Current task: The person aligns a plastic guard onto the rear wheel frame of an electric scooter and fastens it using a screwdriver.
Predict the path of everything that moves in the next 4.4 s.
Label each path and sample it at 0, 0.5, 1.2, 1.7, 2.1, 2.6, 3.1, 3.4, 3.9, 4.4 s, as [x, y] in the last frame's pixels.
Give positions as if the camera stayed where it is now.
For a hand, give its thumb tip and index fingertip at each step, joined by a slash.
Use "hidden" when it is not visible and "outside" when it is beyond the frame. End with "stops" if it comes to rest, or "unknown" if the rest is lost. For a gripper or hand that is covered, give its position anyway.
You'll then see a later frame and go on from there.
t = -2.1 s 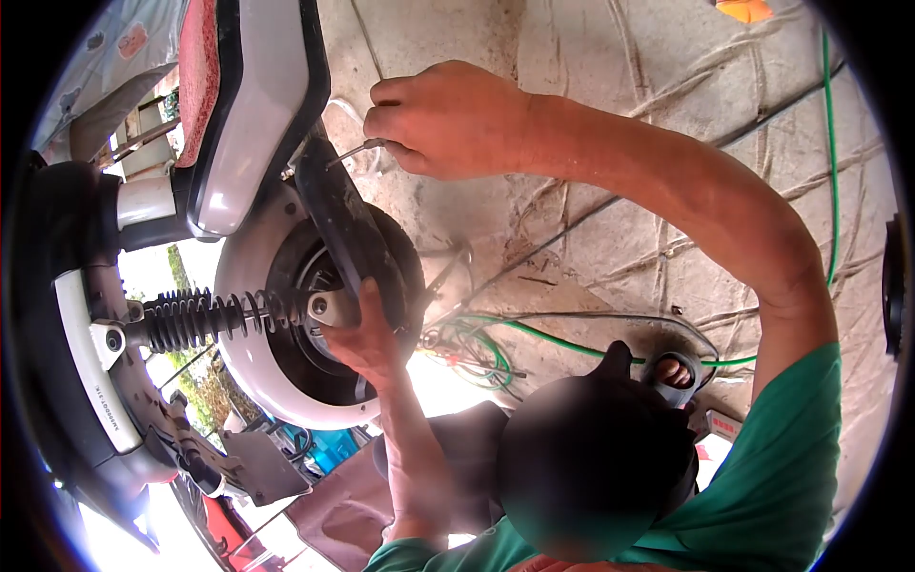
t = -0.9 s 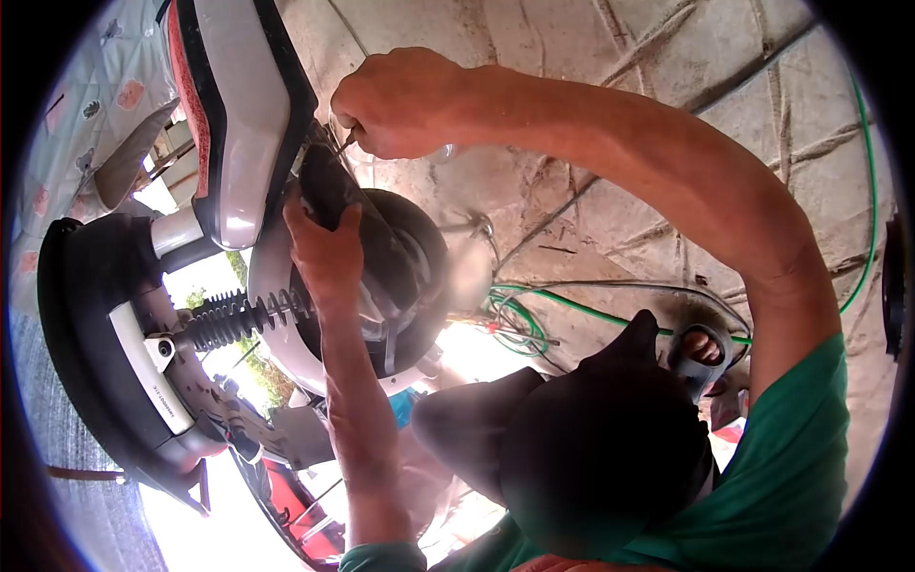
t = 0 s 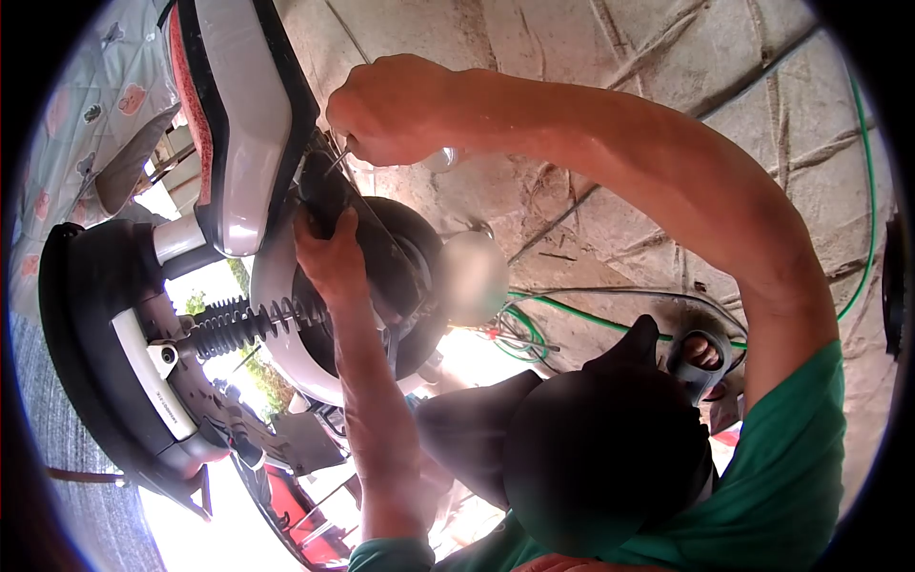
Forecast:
green-handled screwdriver: [345, 152] [379, 151] [390, 144] [385, 145] [387, 141] [380, 146] [375, 148] [374, 151] [343, 148] [340, 146]
right hand: [366, 138]/[373, 133] [396, 151]/[399, 140] [414, 147]/[415, 134] [408, 147]/[406, 133] [409, 145]/[406, 130] [403, 149]/[397, 134] [398, 151]/[394, 138] [395, 153]/[393, 140] [367, 136]/[370, 131] [320, 134]/[319, 133]

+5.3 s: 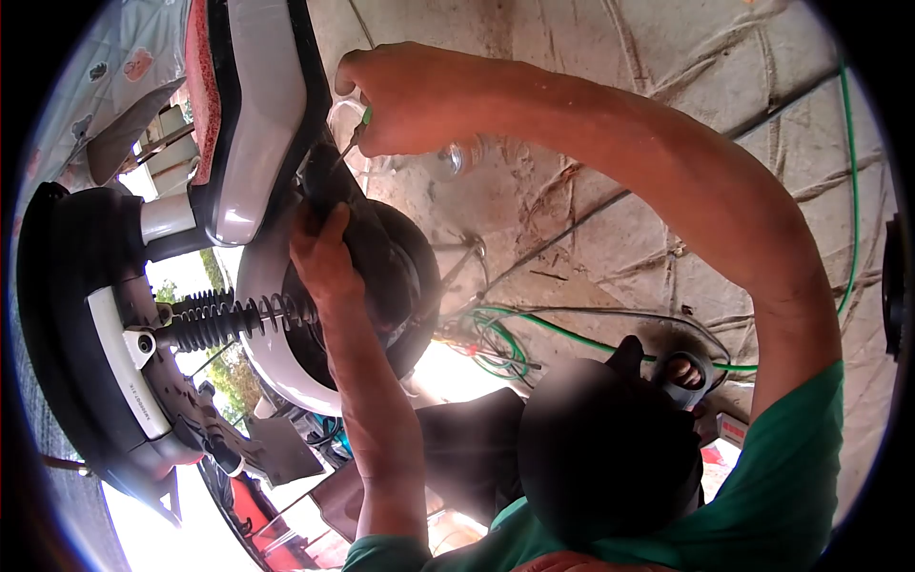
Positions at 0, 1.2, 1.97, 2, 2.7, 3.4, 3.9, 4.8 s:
green-handled screwdriver: [357, 133] [354, 133] [356, 127] [358, 129] [362, 135] [357, 141] [363, 136] [371, 149]
black plastic guard: [363, 229] [366, 224] [376, 220] [375, 219] [376, 220] [376, 219] [360, 232] [363, 250]
left hand: [341, 205]/[326, 186] [342, 205]/[323, 190] [341, 206]/[322, 192] [340, 206]/[322, 193] [341, 205]/[321, 193] [340, 205]/[318, 196] [367, 278]/[322, 256] [483, 394]/[481, 375]
right hand: [362, 127]/[352, 99] [357, 117]/[379, 80] [359, 110]/[364, 69] [361, 111]/[369, 68] [368, 123]/[379, 86] [363, 124]/[384, 98] [367, 124]/[392, 107] [369, 152]/[393, 135]

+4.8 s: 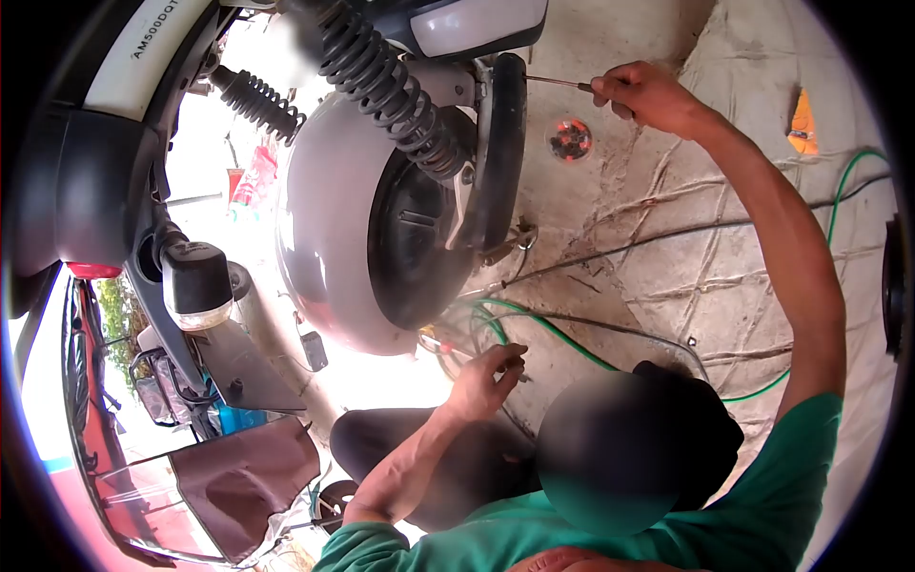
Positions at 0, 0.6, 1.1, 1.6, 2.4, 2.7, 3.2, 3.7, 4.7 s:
green-handled screwdriver: [588, 87] [585, 84] [585, 82] [590, 77] [582, 73] [579, 77] [601, 122] hidden hidden
left hand: [519, 370]/[522, 349] [495, 407]/[496, 384] [494, 417]/[496, 392] [498, 413]/[501, 389] [504, 418]/[506, 394] [498, 424]/[500, 400] [490, 431]/[490, 406] [486, 434]/[487, 409] [486, 249]/[509, 250]
right hand: [595, 88]/[606, 92] [593, 85]/[605, 100] [590, 86]/[605, 91] [592, 78]/[603, 75] [582, 68]/[610, 88] [576, 77]/[607, 90] [574, 132]/[583, 146] [491, 145]/[497, 155] [492, 141]/[505, 158]

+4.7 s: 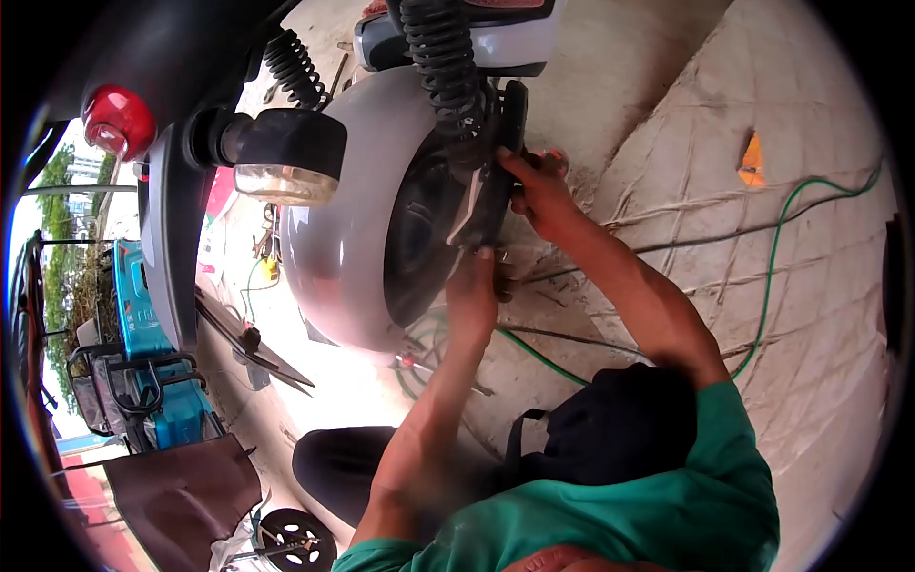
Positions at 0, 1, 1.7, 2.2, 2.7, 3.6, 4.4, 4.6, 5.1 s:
green-handled screwdriver: hidden [548, 189] [398, 453] [122, 284] [147, 215] [156, 205] [175, 212] [182, 209] [162, 225]
left hand: [483, 247]/[500, 252] [496, 365]/[492, 353] [324, 310]/[326, 306] [335, 196]/[356, 195] [336, 182]/[364, 176] [335, 182]/[366, 182] [330, 176]/[354, 163] [332, 177]/[353, 158] [250, 211]/[275, 188]
right hand: [502, 150]/[507, 168] [535, 199]/[534, 209] [412, 499]/[395, 431] [127, 296]/[128, 275] [151, 234]/[159, 216] [165, 225]/[171, 194] [173, 234]/[178, 210] [174, 225]/[177, 207] [164, 224]/[154, 202]

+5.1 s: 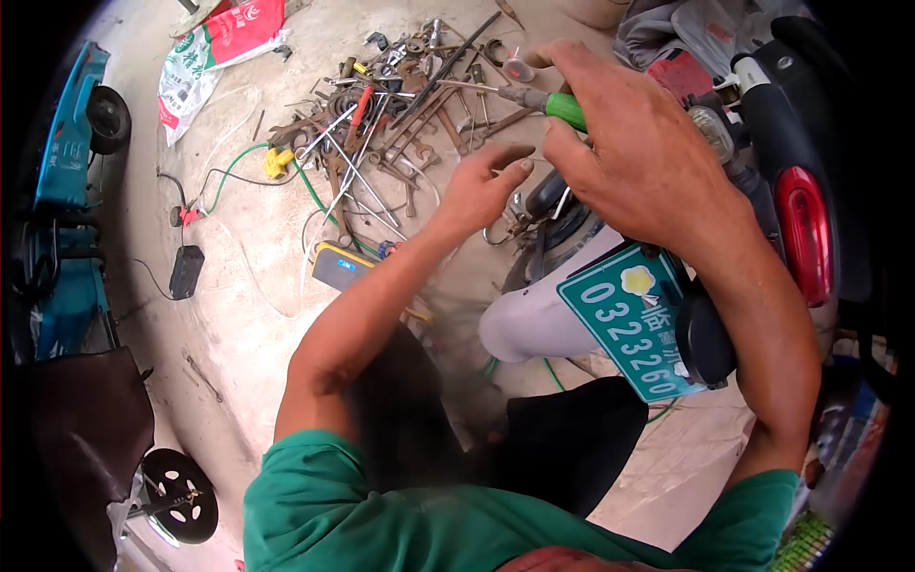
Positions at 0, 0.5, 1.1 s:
green-handled screwdriver: [518, 96] [451, 31] [462, 104]
left hand: [527, 162]/[528, 146] [468, 51]/[500, 49] [449, 107]/[452, 100]
right hand: [564, 123]/[549, 60] [551, 196]/[544, 62] [719, 224]/[724, 156]

